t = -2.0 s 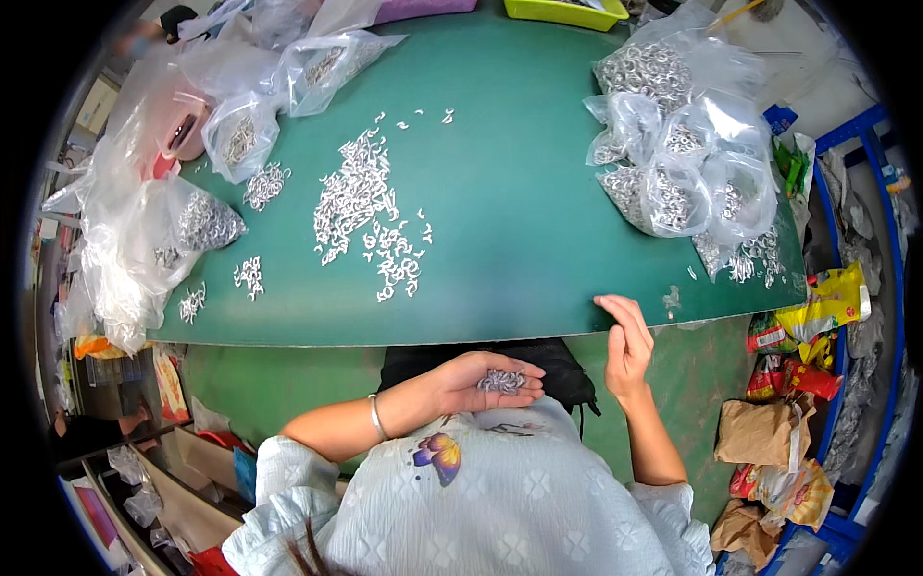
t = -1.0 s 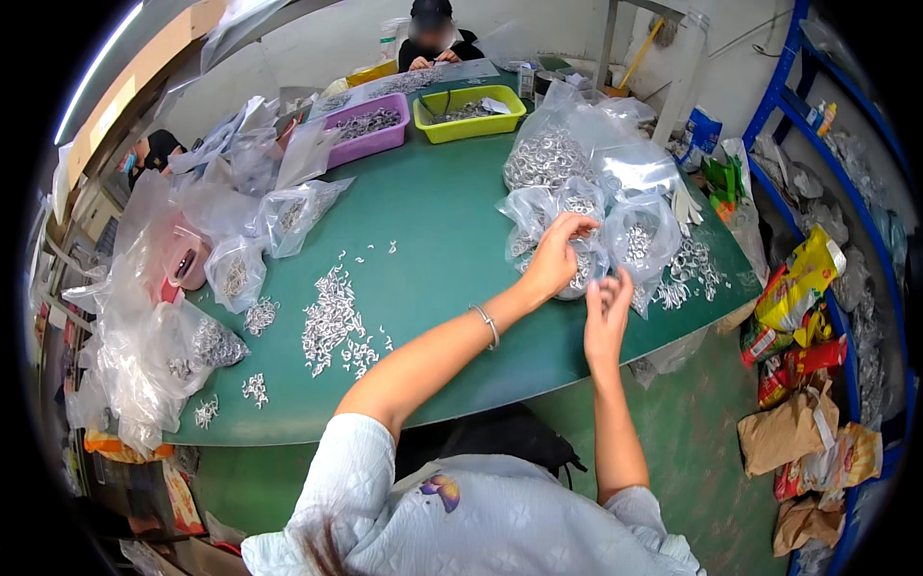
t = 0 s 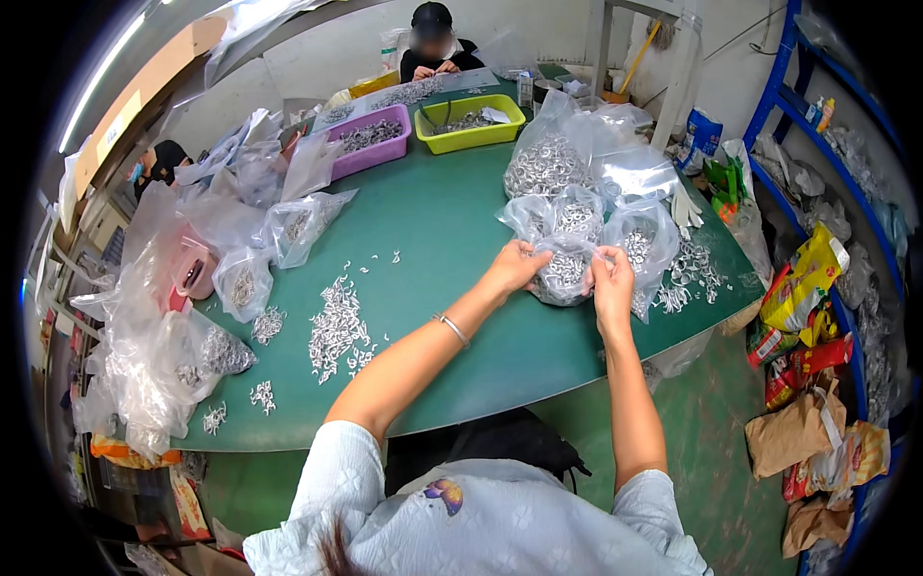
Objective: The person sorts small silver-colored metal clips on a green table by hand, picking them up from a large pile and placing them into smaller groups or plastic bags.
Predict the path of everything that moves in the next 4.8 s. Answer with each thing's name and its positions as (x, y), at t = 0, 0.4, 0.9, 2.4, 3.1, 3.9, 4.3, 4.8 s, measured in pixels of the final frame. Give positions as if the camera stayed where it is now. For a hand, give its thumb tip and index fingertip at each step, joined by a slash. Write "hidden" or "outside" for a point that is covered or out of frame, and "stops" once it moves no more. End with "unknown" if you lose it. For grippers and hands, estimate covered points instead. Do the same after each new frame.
clear plastic bag of metal clips: (562, 272) (559, 270) (565, 261) (520, 274) stops
large pile of silver metal clips: (337, 324) (337, 324) (337, 324) (346, 334) (358, 323) (348, 319) stops
cluster of mixed silver clips and pins: hidden hidden hidden hidden (435, 311) (433, 308) (430, 306) (449, 345)
left hand: (545, 251)/(538, 260) (542, 248)/(541, 247) (553, 259)/(552, 261) (363, 365)/(332, 337) (392, 361)/(385, 330) (379, 388)/(384, 364) (428, 401)/(428, 367) (405, 395)/(395, 358)
right hand: (590, 252)/(590, 250) (577, 261)/(585, 250) (561, 280)/(566, 274) (411, 369)/(389, 348) (451, 365)/(434, 333) (466, 373)/(452, 328) (458, 318)/(448, 289) (473, 405)/(448, 364)

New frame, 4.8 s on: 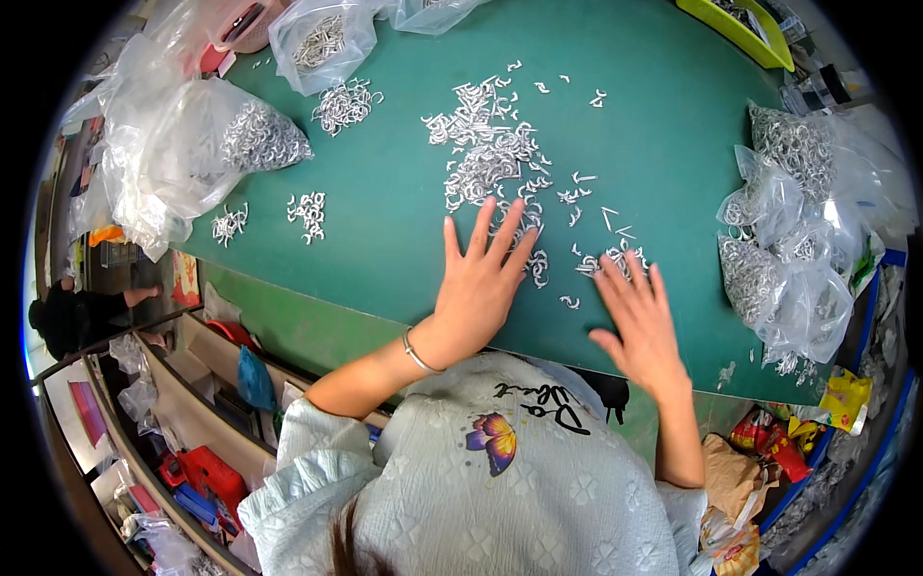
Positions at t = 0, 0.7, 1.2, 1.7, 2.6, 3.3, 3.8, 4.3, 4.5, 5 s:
left hand: (518, 278)/(533, 230) (536, 301)/(552, 271) (547, 328)/(557, 316) (583, 335)/(599, 311) (574, 358)/(594, 339) (580, 323)/(607, 301) (580, 332)/(600, 320) (515, 317)/(527, 305) (566, 334)/(579, 326) (589, 316)/(611, 291)
right hand: (591, 338)/(595, 279) (573, 368)/(575, 321) (608, 346)/(612, 322) (612, 346)/(617, 329) (603, 353)/(604, 340) (626, 328)/(654, 280) (640, 321)/(667, 273) (607, 347)/(632, 295) (614, 356)/(642, 305) (607, 367)/(636, 316)

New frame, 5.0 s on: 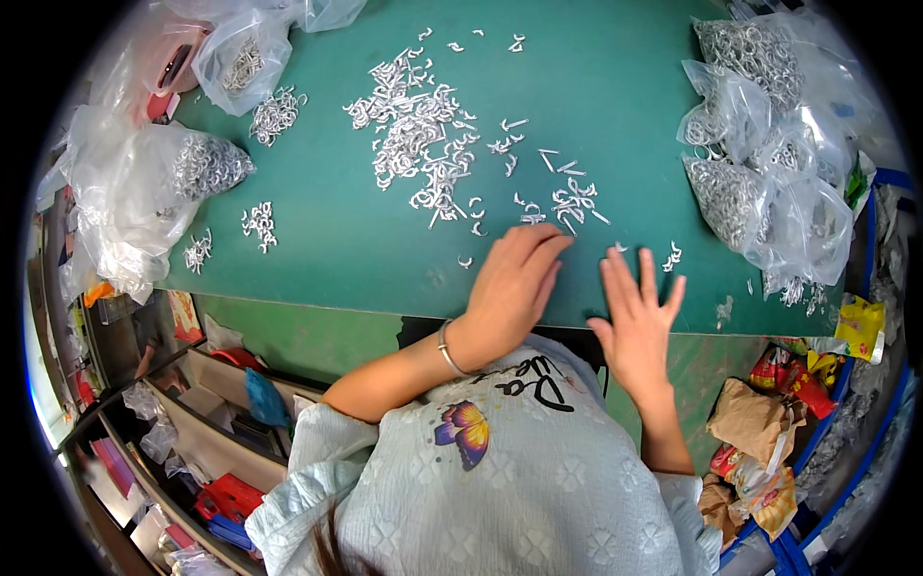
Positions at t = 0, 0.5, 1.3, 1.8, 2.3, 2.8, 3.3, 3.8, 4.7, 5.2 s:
left hand: (552, 269)/(568, 239) (556, 285)/(583, 248) (535, 265)/(553, 231) (532, 268)/(553, 232) (523, 259)/(554, 218) (540, 283)/(553, 249) (516, 266)/(523, 239) (521, 267)/(529, 242) (492, 278)/(489, 250) (493, 269)/(497, 239)
right hand: (590, 322)/(609, 262) (593, 245)/(594, 192) (594, 247)/(600, 186) (567, 292)/(575, 227) (573, 293)/(581, 233) (579, 321)/(584, 265) (581, 313)/(589, 256) (611, 295)/(629, 239) (527, 328)/(524, 270) (533, 314)/(518, 263)

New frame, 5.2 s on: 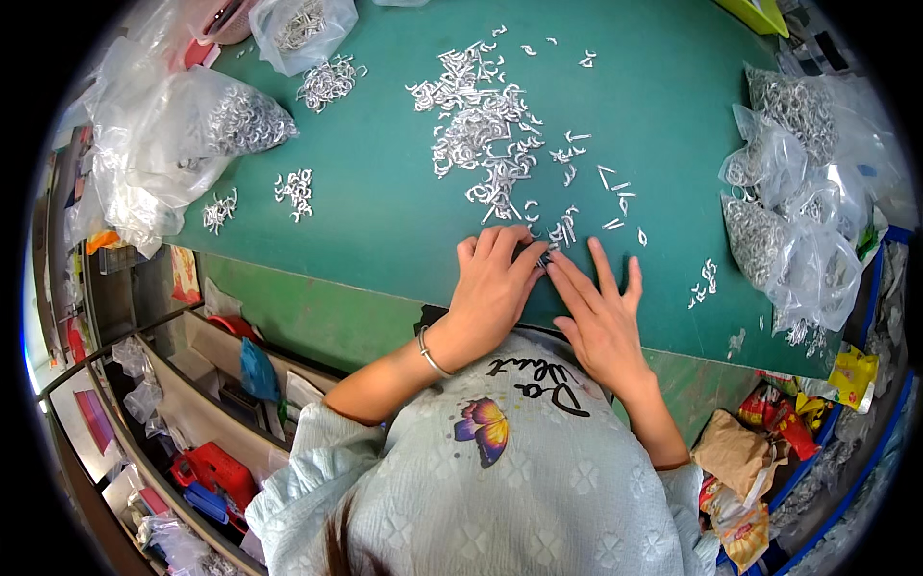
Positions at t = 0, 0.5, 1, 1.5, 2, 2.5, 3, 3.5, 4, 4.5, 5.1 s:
left hand: (532, 273)/(543, 245) (541, 281)/(554, 253) (515, 281)/(517, 252) (517, 288)/(523, 278) (506, 262)/(531, 259) (293, 194)/(303, 174) (300, 199)/(311, 165) (558, 323)/(584, 336) (542, 312)/(543, 319) (507, 277)/(513, 279) (492, 289)/(510, 266)
right hand: (562, 322)/(557, 270) (605, 320)/(613, 275) (592, 317)/(603, 281) (600, 285)/(604, 276) (618, 284)/(618, 274) (611, 255)/(614, 204) (630, 295)/(644, 239) (579, 367)/(588, 314) (621, 344)/(617, 337) (577, 340)/(579, 316) (524, 322)/(535, 307)

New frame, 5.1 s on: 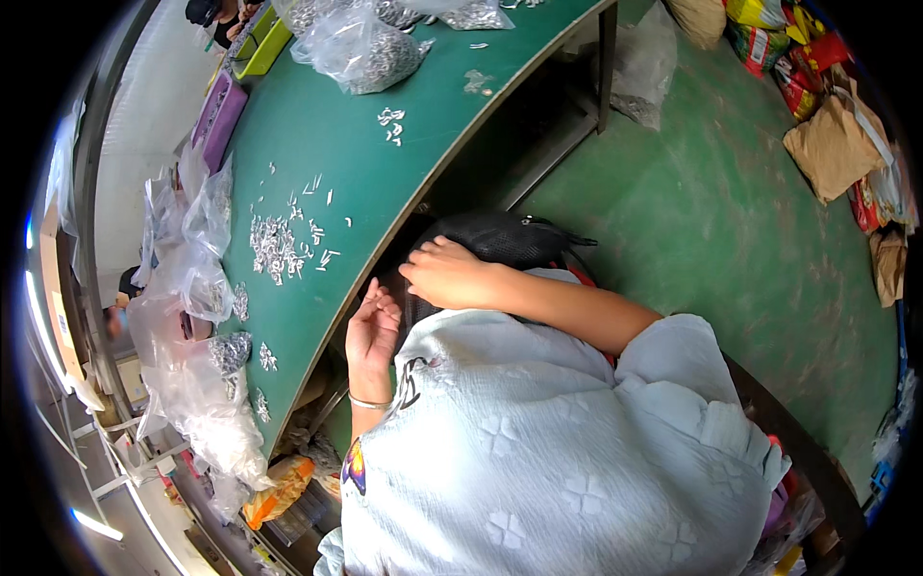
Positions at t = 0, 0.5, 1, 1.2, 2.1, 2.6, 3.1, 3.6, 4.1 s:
left hand: (376, 299)/(377, 276) (378, 305)/(377, 281) (332, 303)/(336, 281) (338, 282)/(351, 263) (342, 271)/(320, 255) (335, 267)/(322, 250) (319, 249)/(309, 242) (342, 242)/(332, 232) (320, 252)/(329, 236)
right hand: (415, 293)/(415, 277) (356, 274)/(350, 267) (376, 223)/(361, 210) (375, 220)/(361, 207) (329, 44)/(318, 40) (374, 236)/(339, 216) (355, 206)/(341, 199) (348, 181)/(348, 184) (374, 202)/(370, 193)

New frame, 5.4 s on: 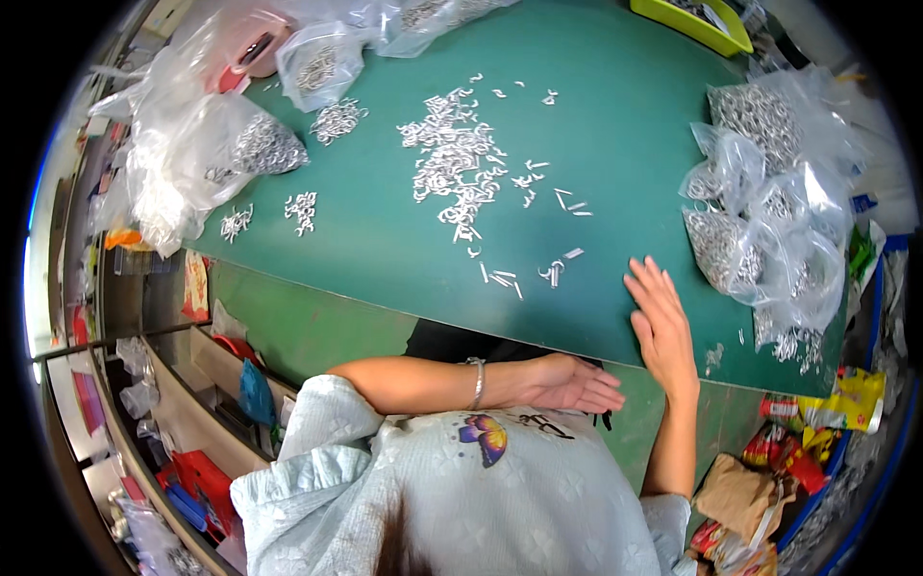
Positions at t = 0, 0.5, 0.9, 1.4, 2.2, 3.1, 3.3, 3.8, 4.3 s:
small bunch of curved silver clips: hidden (604, 368) (659, 311) hidden hidden hidden hidden hidden hidden
small bunch of straight silver pins: (500, 278) (500, 278) (500, 278) (509, 287) (522, 301) hidden hidden (525, 302) (528, 301)
left hand: (602, 366)/(617, 386) (604, 350)/(621, 360) (677, 280)/(699, 303) (774, 225)/(782, 232) (531, 300)/(539, 279) (530, 314)/(561, 281) (556, 315)/(579, 284) (507, 314)/(530, 281) (509, 324)/(536, 302)
right hand: (633, 315)/(628, 279) (584, 405)/(583, 384) (689, 342)/(697, 325) (691, 323)/(696, 309) (583, 297)/(589, 278) (595, 298)/(589, 264) (596, 276)/(592, 241) (566, 272)/(563, 225) (563, 317)/(552, 268)

